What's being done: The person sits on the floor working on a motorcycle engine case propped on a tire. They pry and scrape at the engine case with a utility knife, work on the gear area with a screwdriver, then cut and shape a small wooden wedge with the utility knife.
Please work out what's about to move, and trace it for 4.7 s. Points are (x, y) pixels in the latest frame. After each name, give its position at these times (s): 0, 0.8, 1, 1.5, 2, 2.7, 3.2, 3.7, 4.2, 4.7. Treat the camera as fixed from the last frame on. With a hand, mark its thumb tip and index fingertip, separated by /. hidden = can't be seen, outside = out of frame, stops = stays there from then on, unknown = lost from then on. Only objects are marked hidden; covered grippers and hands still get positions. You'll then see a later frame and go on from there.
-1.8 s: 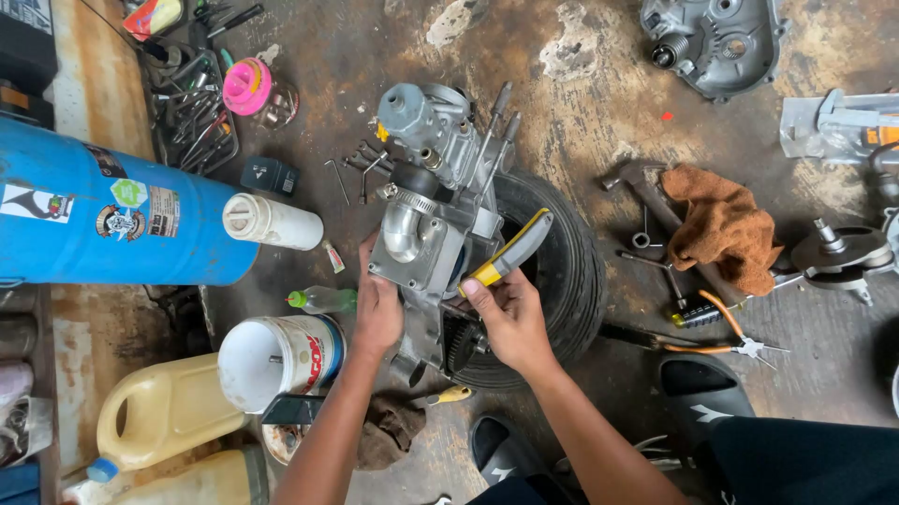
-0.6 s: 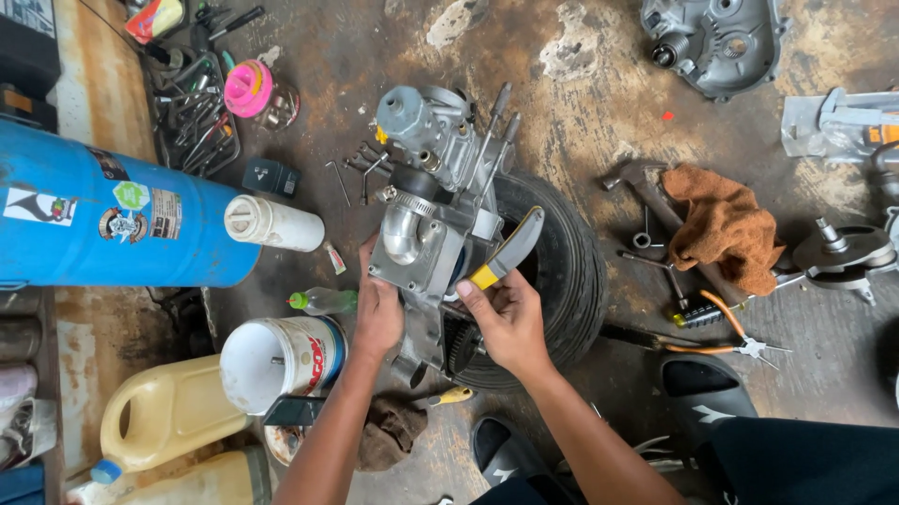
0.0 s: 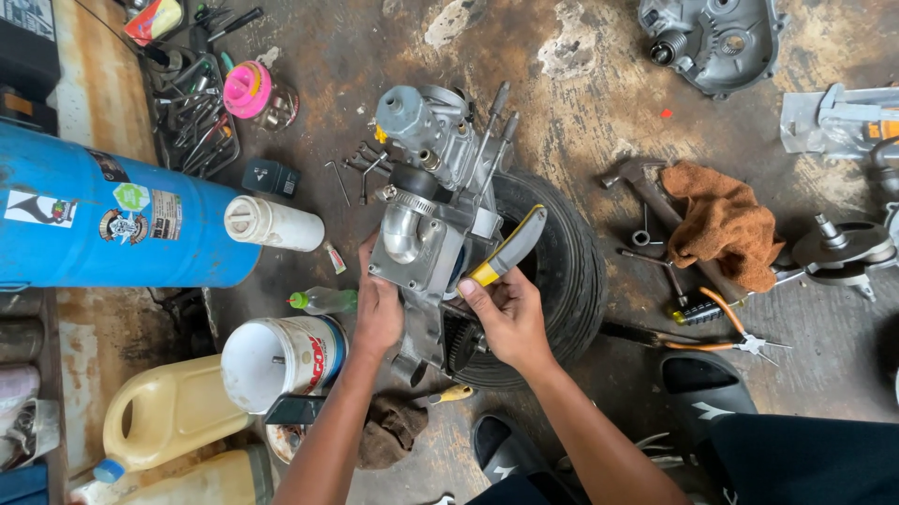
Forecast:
yellow and grey utility knife: (508, 254) (507, 254) (507, 252) (511, 256) (500, 264) (484, 261) (502, 268) (510, 401) (544, 366) (600, 360)
silver engine case with carburetor: (438, 234) (437, 235) (439, 235) (441, 235) (439, 233) (434, 240) (434, 245) (432, 244) (438, 241) (467, 249)
left hand: (378, 275)/(388, 228) (378, 274)/(387, 228) (379, 275)/(388, 228) (381, 278)/(389, 228) (381, 274)/(389, 227) (381, 273)/(387, 226) (381, 276)/(387, 225) (377, 277)/(385, 224) (386, 275)/(388, 222) (435, 280)/(428, 234)
right hand: (466, 286)/(471, 274) (464, 285)/(470, 276) (467, 286)/(471, 276) (470, 288)/(474, 277) (457, 300)/(463, 283) (454, 300)/(458, 283) (467, 307)/(472, 288) (466, 371)/(478, 354) (506, 340)/(517, 325) (563, 323)/(575, 314)

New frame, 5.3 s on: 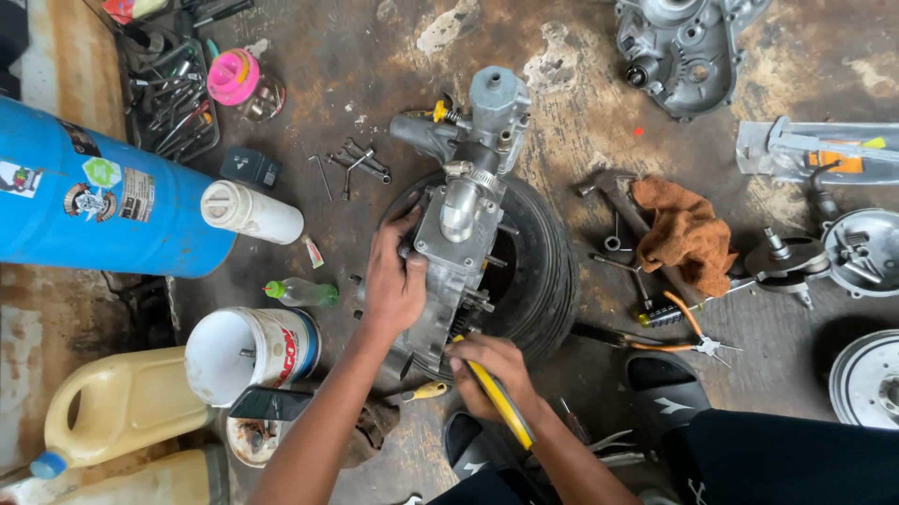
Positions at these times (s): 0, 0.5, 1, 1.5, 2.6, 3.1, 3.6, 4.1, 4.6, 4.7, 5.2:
yellow and grey utility knife: (494, 393) (490, 381) (489, 395) (472, 343) (481, 358) (484, 359) (483, 359) (478, 359) (482, 360) (479, 366) (487, 361)
left hand: (422, 256)/(411, 212) (419, 250)/(410, 215) (408, 246)/(399, 220) (410, 253)/(404, 214) (448, 280)/(419, 218) (448, 281)/(420, 221) (449, 282)/(418, 223) (448, 281)/(416, 223) (448, 281)/(411, 221) (446, 280)/(413, 223) (439, 279)/(401, 220)
right hand: (455, 361)/(451, 353) (454, 359)/(447, 337) (476, 379)/(436, 346) (471, 338)/(473, 332) (469, 300)/(456, 315) (471, 301)/(460, 316) (475, 300)/(462, 314) (472, 299)/(460, 310) (477, 302)/(470, 315) (469, 299)/(467, 310) (461, 304)/(465, 310)

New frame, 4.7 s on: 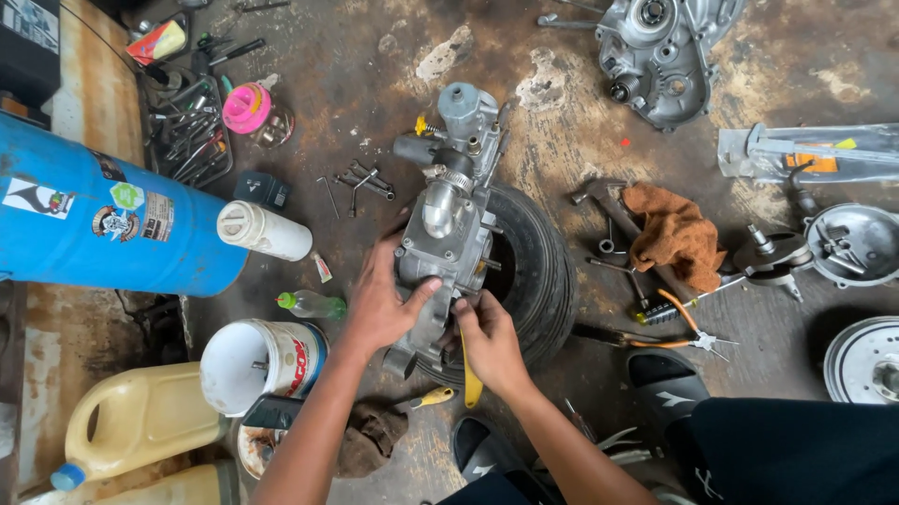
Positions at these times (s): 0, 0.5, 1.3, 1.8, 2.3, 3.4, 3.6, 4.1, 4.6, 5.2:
yellow and grey utility knife: (469, 368) (477, 363) (512, 328) (512, 321) (510, 331) (482, 329) (484, 323) (463, 280) (458, 278) (460, 271)
silver engine case with carburetor: (447, 231) (438, 230) (424, 231) (422, 232) (423, 231) (424, 222) stops
left hand: (437, 283)/(405, 229) (430, 282)/(394, 225) (434, 284)/(370, 239) (418, 299)/(360, 235) (414, 293)/(360, 228) (417, 285)/(367, 225) stops
right hand: (459, 302)/(457, 313) (452, 308)/(456, 314) (506, 278)/(500, 288) (505, 273)/(502, 286) (490, 287)/(488, 284) (449, 287)/(452, 280) (449, 281)/(454, 276) (446, 279)/(447, 270) stops

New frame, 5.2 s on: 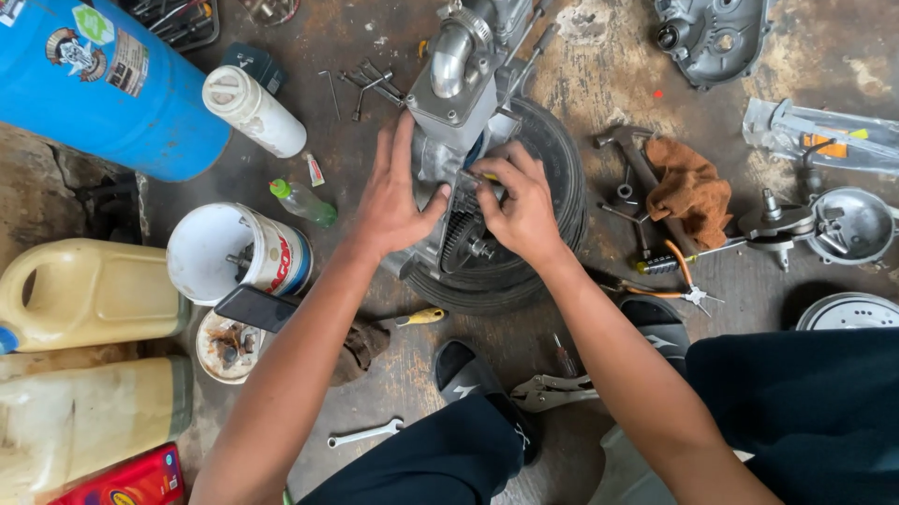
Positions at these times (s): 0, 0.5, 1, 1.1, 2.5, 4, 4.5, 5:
right hand: (480, 186)/(476, 171) (475, 182)/(482, 168) (482, 180)/(500, 178) (481, 180)/(501, 180) (468, 191)/(491, 194) (473, 183)/(491, 190) (468, 192)/(489, 196) (474, 184)/(481, 178)

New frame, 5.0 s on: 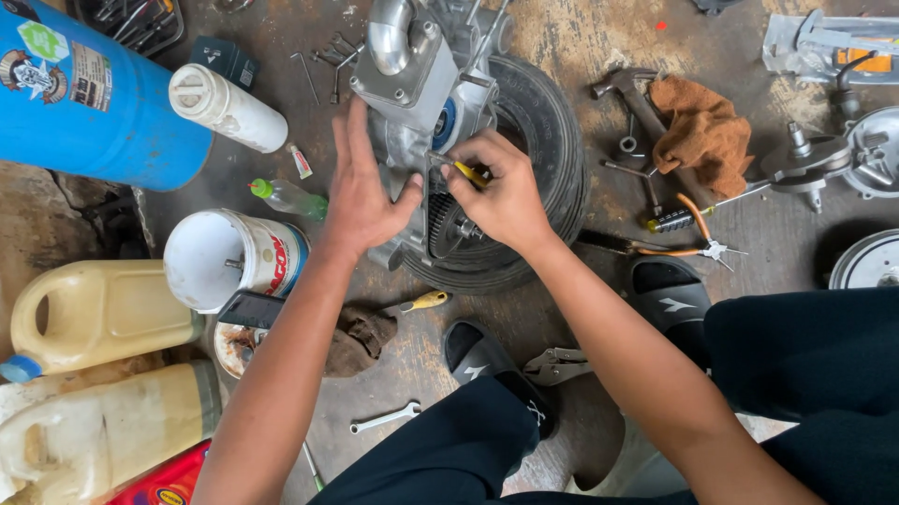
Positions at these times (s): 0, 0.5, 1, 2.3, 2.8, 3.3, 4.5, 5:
yellow and grey utility knife: (471, 173) (482, 226) (481, 223) (460, 171) (463, 171) (492, 222) (483, 236) (491, 238)
left hand: (414, 180)/(352, 92) (411, 177)/(351, 88) (412, 180)/(353, 88) (411, 180)/(353, 92) (411, 181)/(353, 94) (406, 186)/(354, 98) (433, 176)/(352, 99) (408, 180)/(352, 104)
right hand: (447, 170)/(454, 163) (442, 164)/(451, 165) (441, 166)/(447, 161) (441, 170)/(448, 166) (442, 168)/(449, 163) (460, 181)/(468, 180) (476, 183)/(480, 183) (484, 184)/(486, 180)

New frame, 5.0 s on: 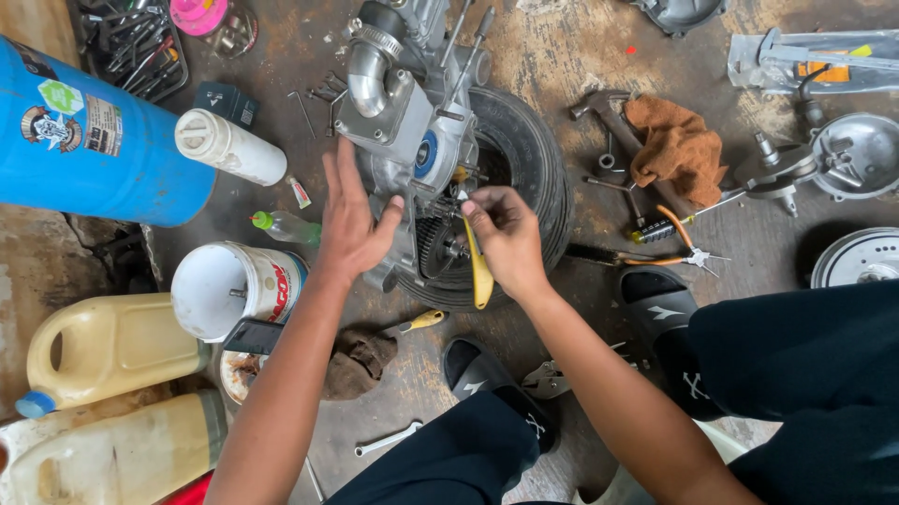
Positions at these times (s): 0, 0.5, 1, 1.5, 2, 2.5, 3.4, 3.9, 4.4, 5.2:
yellow and grey utility knife: (476, 255) (483, 249) (480, 201) stops

